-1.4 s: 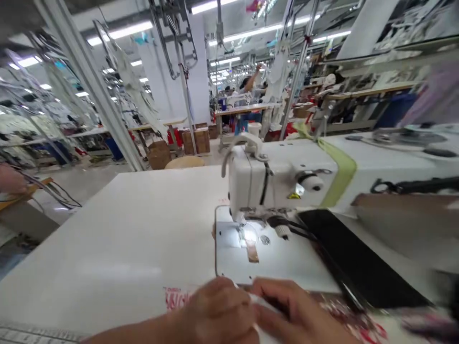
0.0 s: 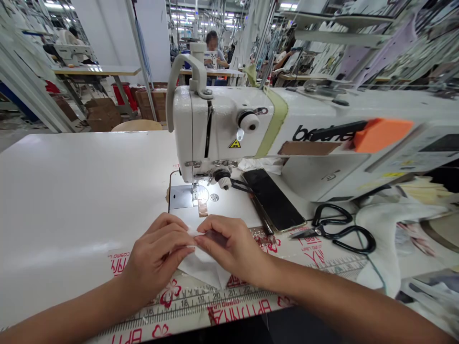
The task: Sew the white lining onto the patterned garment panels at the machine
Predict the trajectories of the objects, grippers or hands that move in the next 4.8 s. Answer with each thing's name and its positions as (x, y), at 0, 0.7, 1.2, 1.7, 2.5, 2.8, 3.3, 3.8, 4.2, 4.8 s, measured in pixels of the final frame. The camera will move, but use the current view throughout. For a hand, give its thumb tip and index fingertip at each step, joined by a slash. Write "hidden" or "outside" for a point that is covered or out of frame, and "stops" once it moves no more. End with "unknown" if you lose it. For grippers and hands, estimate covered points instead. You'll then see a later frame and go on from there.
small white fabric piece: (203, 262) (200, 259) outside (182, 326) (187, 209) (187, 211) (194, 214) (186, 216) (189, 216) (196, 211)
left hand: (191, 243)/(197, 248) (190, 242)/(182, 249) (238, 310)/(250, 302) (174, 267)/(181, 278) (185, 184)/(188, 186) unknown
right hand: (197, 237)/(198, 242) (196, 263)/(193, 252) (226, 323)/(224, 324) (202, 278)/(202, 282) (202, 211)/(200, 207) (202, 210)/(200, 207) (188, 213)/(198, 233) (181, 242)/(188, 246) (191, 232)/(196, 240) (195, 219)/(191, 227)

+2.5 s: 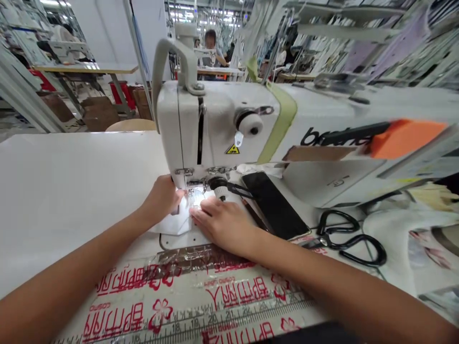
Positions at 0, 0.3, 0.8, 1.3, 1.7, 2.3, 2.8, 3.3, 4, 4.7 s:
small white fabric piece: (181, 215) (180, 218) (186, 228) (176, 230) (180, 229) (189, 220) (187, 219) (171, 204) (170, 206) (171, 253)
right hand: (197, 218)/(195, 213) (197, 217)/(195, 213) (176, 229)/(190, 249) (169, 261)/(178, 263) (180, 250)/(187, 258) (187, 233)/(182, 241) (189, 238)/(187, 253) (192, 221)/(193, 200) (191, 217)/(190, 213) (185, 280)/(189, 292)

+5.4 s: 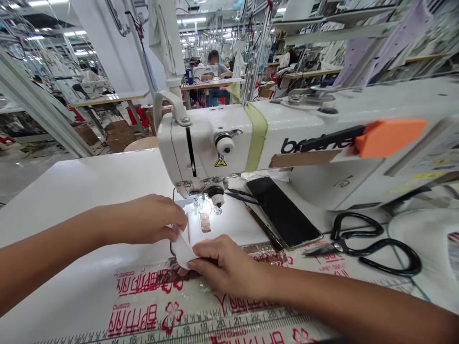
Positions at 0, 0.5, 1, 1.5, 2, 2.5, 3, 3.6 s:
small white fabric piece: (182, 248) (182, 249) (176, 257) (176, 252) (180, 251) (182, 248) (182, 248) (177, 251)
left hand: (175, 233)/(175, 239) (177, 236)/(172, 238) (168, 235)/(166, 247) (168, 227)/(168, 239) (172, 224)/(174, 236) (170, 225)/(175, 236) (174, 223)/(176, 237) (174, 216)/(186, 229)
right hand: (191, 263)/(189, 280) (189, 261)/(180, 276) (183, 325)/(175, 300) outside/(181, 313) (182, 332)/(181, 306) (184, 308)/(179, 298) (184, 307)/(183, 300) (178, 325)/(178, 303)

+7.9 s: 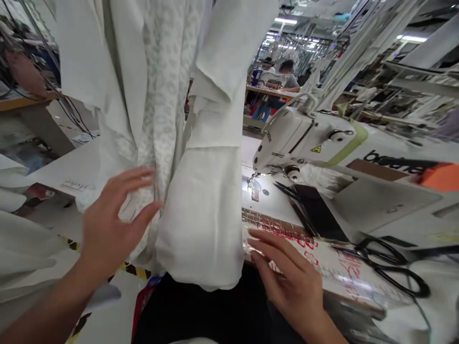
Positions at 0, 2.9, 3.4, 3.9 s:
grey leopard-patterned garment: (161, 124) hidden (178, 187) (212, 196)

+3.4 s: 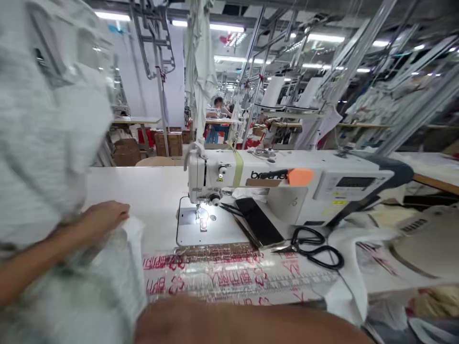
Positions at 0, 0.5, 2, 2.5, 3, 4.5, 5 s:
grey leopard-patterned garment: (79, 272) (149, 253) (153, 245) (78, 253) stops
curved white lining piece with stitched edge: hidden hidden hidden outside outside (179, 280) (160, 300)
left hand: (168, 213)/(156, 215) (189, 230)/(198, 226) (199, 230)/(204, 216) outside outside (167, 319)/(159, 293) (117, 271)/(104, 279)
right hand: outside (195, 282)/(199, 281) (206, 259)/(207, 263) unknown

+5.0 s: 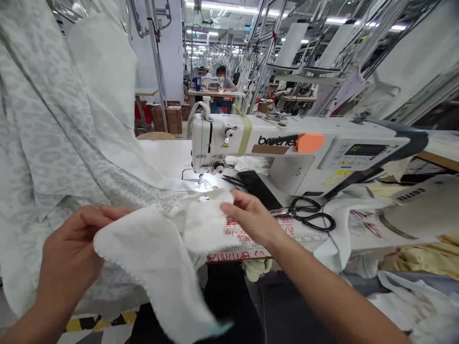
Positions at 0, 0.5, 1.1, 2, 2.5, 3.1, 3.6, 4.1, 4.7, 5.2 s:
grey leopard-patterned garment: (72, 177) (72, 177) (72, 177) (72, 177) (169, 190) (170, 198) (166, 186) (170, 197) (169, 193) (168, 188)
curved white lining piece with stitched edge: (169, 248) (199, 241) (222, 235) (223, 235) (227, 233) stops
right hand: (216, 205)/(225, 208) (316, 195)/(296, 192) (210, 183)/(207, 184) (210, 185)/(211, 190) (208, 183)/(210, 187) (206, 184)/(210, 188) (206, 180)/(213, 190) (206, 183)/(212, 189) (207, 182)/(206, 184) (207, 182)/(210, 187)

